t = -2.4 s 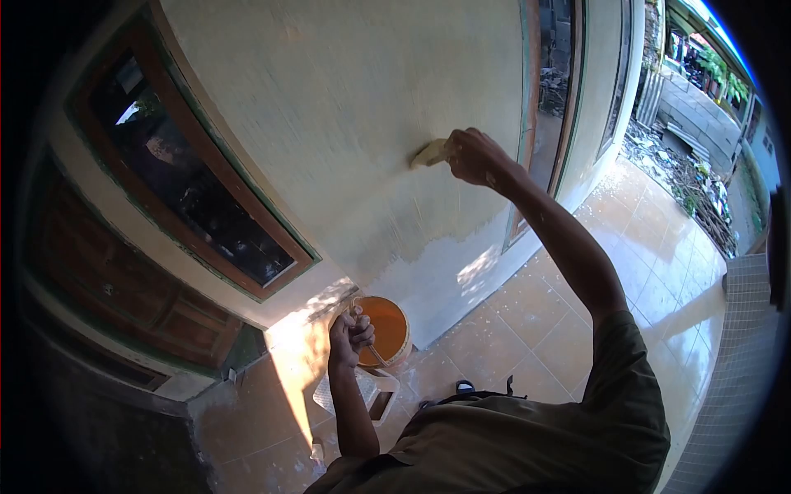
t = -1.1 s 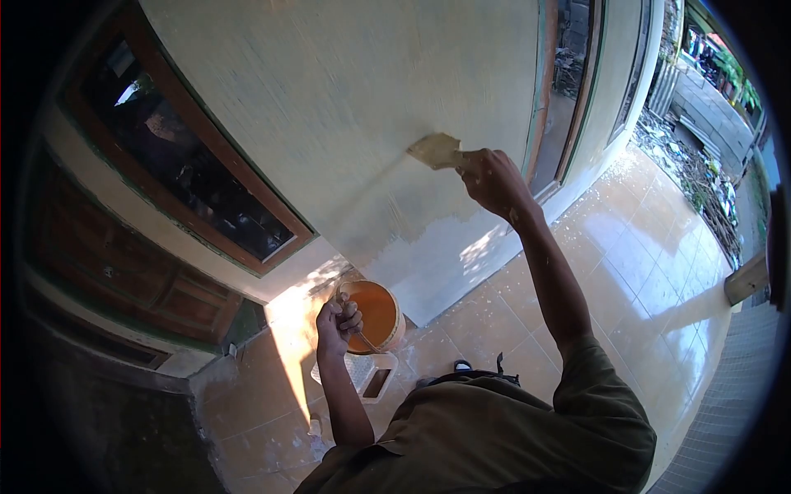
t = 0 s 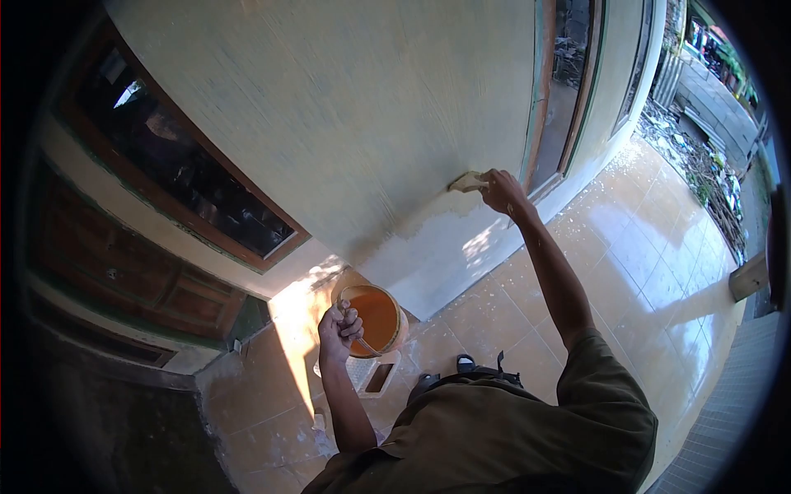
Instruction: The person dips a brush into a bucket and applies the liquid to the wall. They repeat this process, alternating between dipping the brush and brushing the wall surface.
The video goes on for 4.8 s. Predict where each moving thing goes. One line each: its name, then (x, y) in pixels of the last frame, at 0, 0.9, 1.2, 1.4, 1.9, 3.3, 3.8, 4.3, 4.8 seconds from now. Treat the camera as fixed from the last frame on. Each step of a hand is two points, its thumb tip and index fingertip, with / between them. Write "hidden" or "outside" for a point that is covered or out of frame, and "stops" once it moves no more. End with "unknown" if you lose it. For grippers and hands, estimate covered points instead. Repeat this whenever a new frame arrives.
wide paint brush: (472, 182) (430, 149) (443, 260) (426, 249) (397, 254) (401, 258) (393, 252) (337, 219) (388, 298)
paint bucket with handle: (372, 321) (368, 325) (362, 334) (353, 339) (322, 334) (296, 331) (301, 334) (311, 334) (303, 339)
left hand: (341, 313)/(346, 308) (337, 318)/(341, 313) (335, 328)/(338, 326) (328, 332)/(331, 330) (302, 327)/(306, 325) (277, 322)/(281, 319) (284, 324)/(287, 321) (293, 324)/(297, 320) (286, 329)/(289, 327)
right hand: (483, 186)/(484, 179) (450, 182)/(445, 168) (455, 278)/(458, 261) (439, 276)/(442, 261) (408, 278)/(406, 268) (411, 283)/(409, 269) (405, 262)/(407, 253) (356, 252)/(350, 235) (397, 319)/(400, 303)

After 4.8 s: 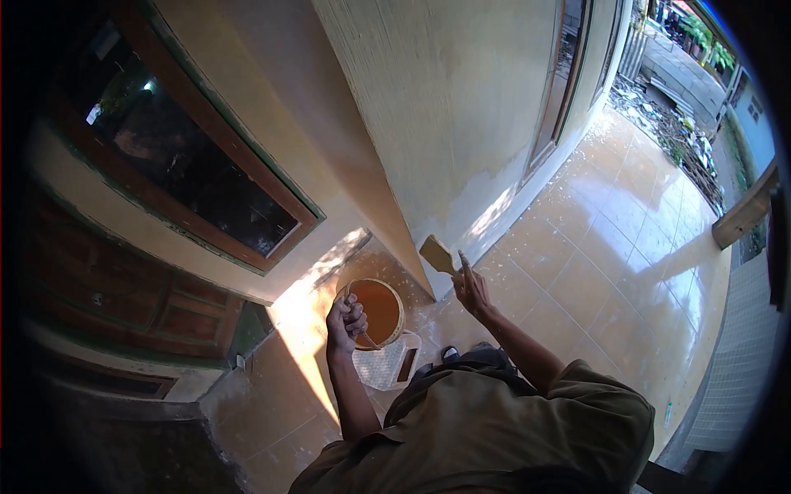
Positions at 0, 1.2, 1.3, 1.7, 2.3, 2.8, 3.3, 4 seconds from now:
wide paint brush: (441, 259) (428, 242) (427, 225) (428, 213) (433, 249) (431, 207) (443, 262) (446, 198)
right hand: (454, 279)/(455, 262) (446, 253)/(442, 247) (449, 239)/(446, 232) (444, 243)/(438, 227) (445, 262)/(445, 264) (452, 234)/(444, 220) (453, 277)/(449, 274) (469, 211)/(454, 203)

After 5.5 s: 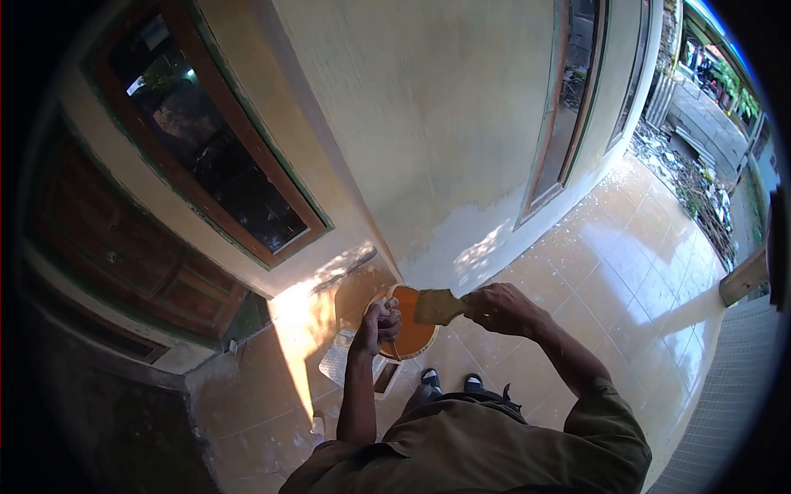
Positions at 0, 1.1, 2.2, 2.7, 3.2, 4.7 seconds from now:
wide paint brush: (445, 308) (423, 314) (447, 336) (450, 335) (455, 326) (386, 187)
paint bucket with handle: (403, 322) (436, 353) (411, 346) (416, 344) (422, 339) (361, 351)
left hand: (388, 309)/(392, 307) (421, 329)/(430, 328) (400, 329)/(403, 328) (403, 327)/(405, 328) (403, 322)/(407, 322) (334, 336)/(338, 334)
right hand: (472, 313)/(470, 309) (444, 330)/(440, 326) (481, 352)/(476, 344) (484, 348)/(477, 339) (488, 343)/(478, 325) (405, 224)/(403, 208)

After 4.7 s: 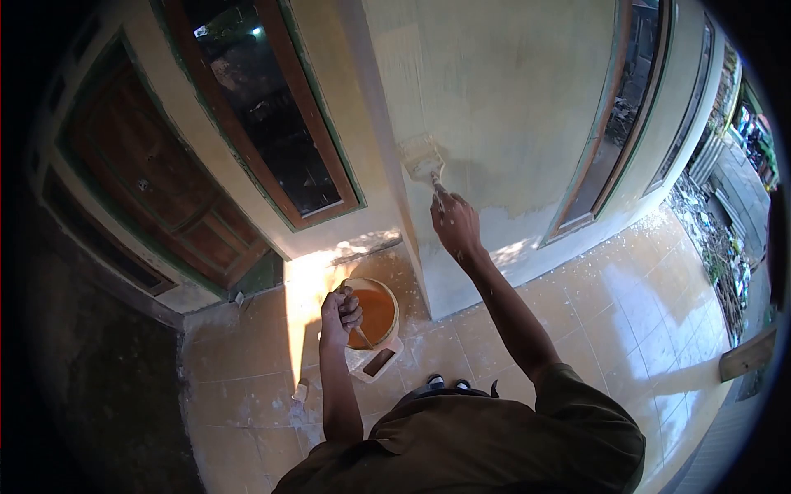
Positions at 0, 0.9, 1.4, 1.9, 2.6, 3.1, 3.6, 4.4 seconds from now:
wide paint brush: (426, 167) (426, 181) (431, 231) (417, 49) (435, 253) (430, 213) (440, 13) (432, 233)
paint bucket with handle: (366, 315) (364, 295) (360, 291) (358, 292) (362, 300) (357, 300) (348, 300) (358, 300)
left hand: (344, 295)/(348, 294) (343, 274)/(347, 275) (340, 273)/(344, 274) (338, 272)/(342, 273) (340, 282)/(343, 283) (333, 283)/(337, 283) (325, 282)/(329, 282) (336, 285)/(338, 286)
right hand: (436, 204)/(438, 190) (433, 216)/(435, 210) (438, 241)/(439, 243) (440, 85)/(439, 73) (438, 276)/(438, 266) (440, 219)/(439, 216) (456, 45)/(458, 18) (438, 264)/(435, 244)

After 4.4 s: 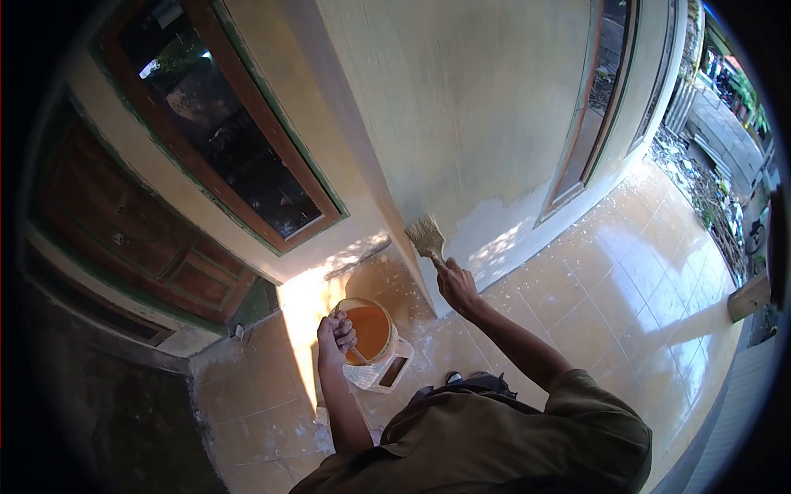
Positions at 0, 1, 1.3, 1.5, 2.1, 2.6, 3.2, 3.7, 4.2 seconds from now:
wide paint brush: (429, 242) (426, 12) (428, 139) (430, 227) (448, 258) (457, 264) (454, 278) (472, 238) (451, 266)
paint bucket with handle: (365, 331) (362, 326) (364, 329) (366, 328) (372, 322) (372, 319) (375, 318) (382, 316) (404, 312)
left hand: (338, 320)/(340, 320) (332, 313)/(337, 312) (334, 316)/(337, 317) (337, 317)/(340, 316) (342, 312)/(346, 312) (342, 309)/(346, 309) (344, 310)/(346, 309) (358, 304)/(361, 305) (373, 304)/(376, 304)
right hand: (442, 274)/(435, 253) (455, 67)/(447, 34) (441, 185)/(438, 161) (442, 259)/(438, 241) (462, 271)/(452, 281) (465, 277)/(461, 285) (455, 288)/(460, 287) (478, 257)/(476, 257) (459, 276)/(455, 285)

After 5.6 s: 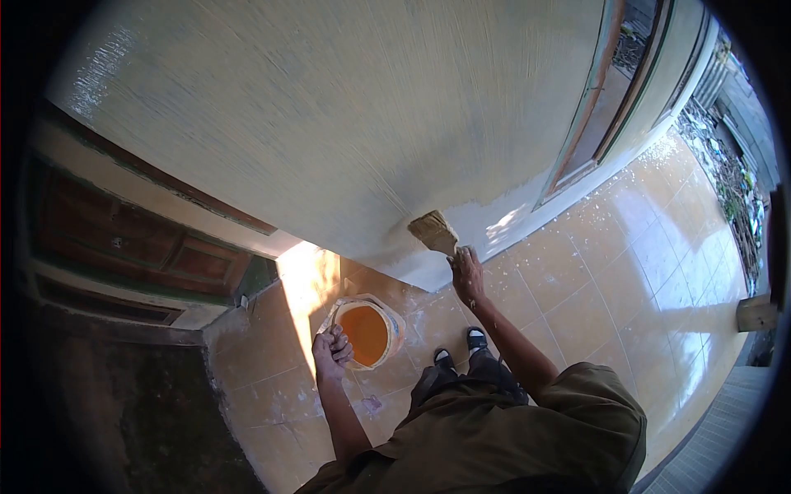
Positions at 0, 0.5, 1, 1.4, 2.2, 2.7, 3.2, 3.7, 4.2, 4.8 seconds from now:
wide paint brush: (439, 237) (445, 272) (415, 232) (361, 149) (423, 269) (352, 217) (397, 279) (440, 242) (460, 278) (439, 190)
paint bucket with handle: (367, 335) (364, 349) (358, 359) (362, 364) (355, 365) (345, 371) (347, 366) (349, 361) (371, 347) (383, 347)
left hand: (332, 336)/(334, 334) (329, 350)/(332, 348) (325, 359)/(328, 357) (327, 363)/(331, 361) (321, 367)/(325, 366) (316, 369)/(320, 366) unknown
right hand: (454, 255)/(457, 251) (451, 281)/(452, 287) (434, 255)/(433, 263) (394, 192)/(391, 204) (430, 281)/(429, 289) (382, 256)/(376, 272) (409, 293)/(407, 303) (455, 267)/(458, 261) (463, 282)/(462, 285) (456, 225)/(448, 235)

